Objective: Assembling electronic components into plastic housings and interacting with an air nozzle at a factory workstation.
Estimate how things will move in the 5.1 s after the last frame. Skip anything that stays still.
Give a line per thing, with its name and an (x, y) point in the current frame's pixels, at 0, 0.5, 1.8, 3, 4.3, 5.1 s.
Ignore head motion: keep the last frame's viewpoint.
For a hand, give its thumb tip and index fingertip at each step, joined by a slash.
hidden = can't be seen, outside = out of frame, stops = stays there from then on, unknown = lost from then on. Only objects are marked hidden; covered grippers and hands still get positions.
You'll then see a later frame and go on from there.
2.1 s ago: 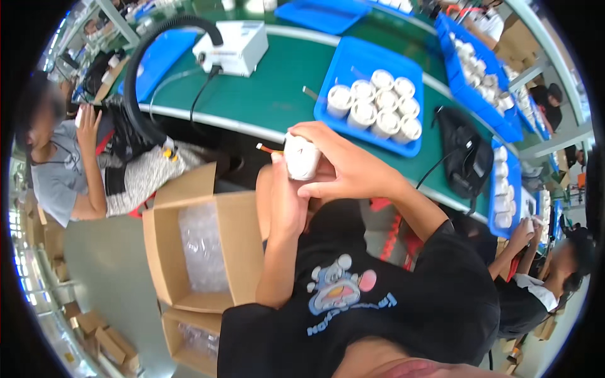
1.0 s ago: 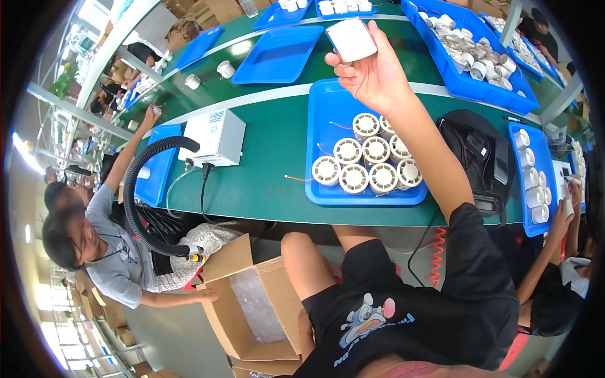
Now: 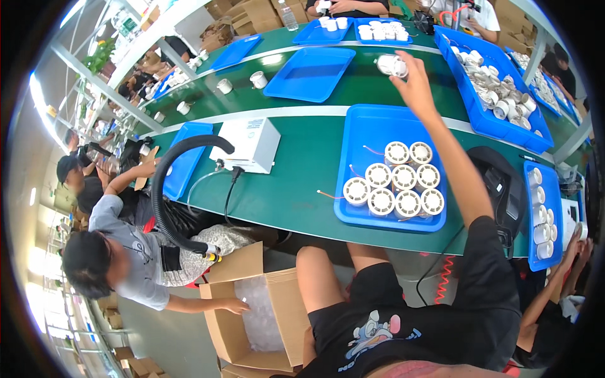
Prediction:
white cylindrical module with clear cover: (392, 66) (402, 80) hidden (367, 96) (367, 96) hidden
white cylindrical module with wire: (356, 191) (356, 191) (351, 214) (299, 252) (267, 252) (293, 261)
clear plastic cover: hidden hidden hidden (282, 322) (280, 316) (247, 251)
left hand: (315, 318)/(318, 319) (319, 327)/(321, 329) (288, 313)/(279, 323) (273, 330)/(276, 318) (279, 317)/(281, 309) (258, 251)/(242, 245)
right hand: (396, 76)/(400, 54) (403, 85)/(408, 69) (366, 213)/(361, 181) (303, 240)/(299, 245) (269, 239)/(264, 243) (293, 257)/(291, 251)

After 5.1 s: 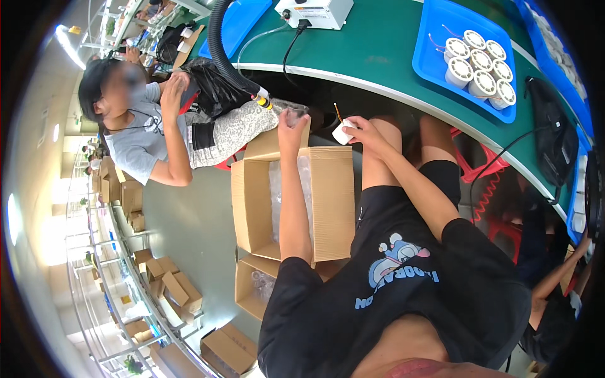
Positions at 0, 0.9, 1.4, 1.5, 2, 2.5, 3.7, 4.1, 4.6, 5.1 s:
white cylindrical module with wire: (344, 132) (375, 144) (378, 156) (376, 158) (375, 158) (368, 158) (384, 98) (375, 106) outside (487, 4)
clear plastic cover: (295, 116) (363, 150) (369, 161) (367, 163) (367, 163) (365, 163) (373, 99) (369, 109) outside (485, 6)
left hand: (308, 116)/(289, 110) (376, 167)/(360, 133) (381, 179)/(366, 146) (379, 180)/(363, 146) (380, 176)/(362, 147) (377, 175)/(357, 151) (393, 123)/(359, 86) (381, 129)/(357, 97) (339, 219)/(328, 216) (344, 232)/(341, 232)
right hand: (345, 127)/(342, 123) (386, 147)/(376, 121) (392, 161)/(375, 135) (390, 161)/(373, 137) (386, 158)/(368, 135) (361, 178)/(362, 136) (417, 107)/(403, 89) (395, 106)/(381, 83) outside (486, 1)/(495, 0)

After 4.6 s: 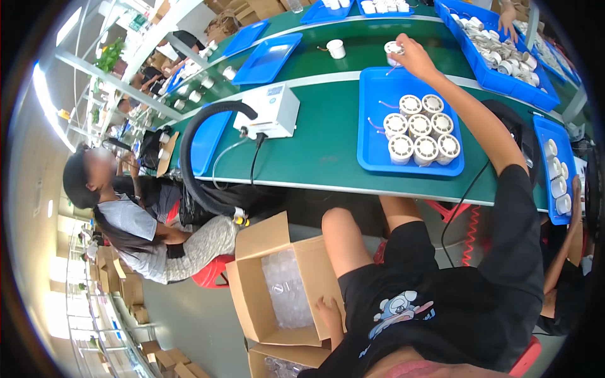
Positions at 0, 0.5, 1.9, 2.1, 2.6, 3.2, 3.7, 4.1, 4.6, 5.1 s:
white cylindrical module with wire: (394, 53) (422, 46) (391, 52) stops
clear plastic cover: (394, 53) (422, 46) hidden hidden hidden hidden hidden (373, 45) stops
white cylindrical module with wire: (410, 105) (410, 105) (300, 230) (285, 224) (268, 215) (268, 217) (339, 249) (395, 249) (393, 239) (384, 214)
clear plastic cover: hidden hidden hidden hidden hidden (304, 294) (286, 263) (265, 214) (316, 220) (343, 218)
left hand: (334, 299)/(323, 298) (343, 307)/(340, 307) (307, 289)/(303, 292) (305, 282)/(297, 289) (307, 282)/(299, 293) (299, 295)/(305, 296) (279, 264)/(282, 258) (255, 216)/(262, 207) (300, 216)/(311, 213) (328, 213)/(337, 208)
right hand: (391, 53)/(400, 42) (420, 43)/(428, 37) (312, 194)/(309, 201) (292, 201)/(289, 209) (281, 198)/(273, 208) (272, 196)/(270, 204) (343, 228)/(335, 241) (397, 230)/(383, 242) (393, 229)/(386, 229) (386, 224)/(380, 202)

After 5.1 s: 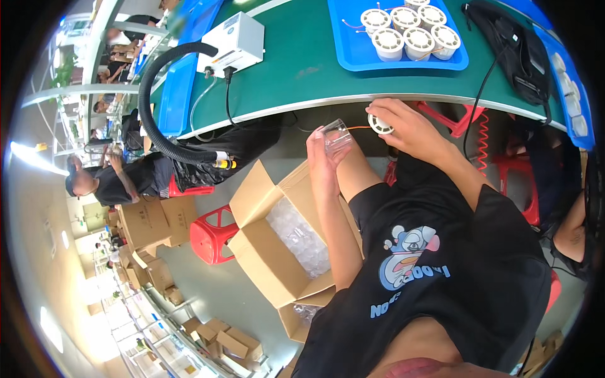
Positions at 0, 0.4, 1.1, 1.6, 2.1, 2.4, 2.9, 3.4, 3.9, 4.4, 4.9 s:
white cylindrical module with wire: (381, 121) (379, 128) (367, 148) (370, 147) (399, 129) (402, 127) (386, 124) (380, 143) (382, 151) (379, 153) (379, 160)
clear plastic cover: (336, 137) (359, 138) (361, 153) (366, 150) (397, 131) (400, 130) (385, 129) (380, 147) (386, 151) (381, 154) (382, 162)
left hand: (317, 135)/(327, 128) (343, 130)/(354, 126) (354, 155)/(352, 138) (368, 155)/(355, 138) (393, 141)/(382, 123) (395, 140)/(385, 124) (382, 143)/(370, 124) (381, 154)/(382, 135) (389, 161)/(374, 135) (383, 161)/(373, 140) (390, 172)/(373, 140)
right hand: (387, 135)/(374, 111) (391, 144)/(382, 110) (385, 150)/(369, 123) (385, 148)/(371, 123) (394, 157)/(397, 102) (393, 151)/(398, 101) (383, 144)/(377, 106) (381, 166)/(368, 125) (386, 172)/(370, 134) (381, 174)/(370, 134) (382, 181)/(376, 141)

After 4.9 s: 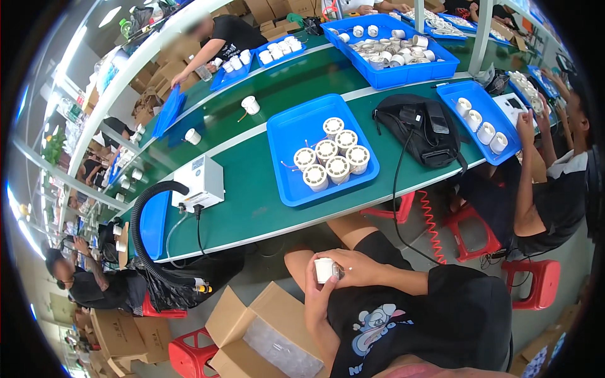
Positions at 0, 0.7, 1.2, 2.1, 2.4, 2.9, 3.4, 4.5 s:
white cylindrical module with wire: (326, 270) (319, 275) (323, 272) (313, 281) (316, 281) (316, 267) (330, 157) (334, 115)
clear plastic cover: (329, 271) (322, 275) (326, 272) (316, 281) (318, 281) (319, 266) (327, 159) (332, 116)
left hand: (337, 277)/(319, 256) (322, 280)/(311, 266) (327, 276)/(318, 261) (321, 288)/(302, 269) (320, 288)/(305, 267) (311, 273)/(308, 255) (268, 205)/(270, 194) (256, 132)/(257, 136)
right hand: (333, 286)/(321, 256) (325, 288)/(315, 266) (329, 285)/(317, 261) (324, 297)/(305, 266) (325, 297)/(307, 264) (324, 285)/(305, 251) (343, 167)/(337, 136) (340, 121)/(346, 101)

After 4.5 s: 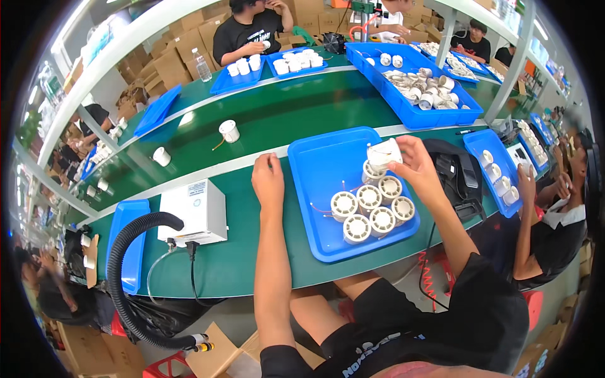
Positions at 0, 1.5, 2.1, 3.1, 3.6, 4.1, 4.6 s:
white cylindrical module with wire: (384, 155) (303, 118) (313, 110) (304, 124) (314, 103) (329, 93) (325, 100)
clear plastic cover: (381, 156) (296, 118) (308, 108) (299, 124) (310, 103) (329, 93) (325, 100)
right hand: (392, 164)/(397, 140) (316, 110)/(302, 109) (331, 96)/(312, 107) (318, 111)/(306, 123) (316, 113)/(327, 88) (325, 96)/(333, 82) (339, 116)/(338, 100)

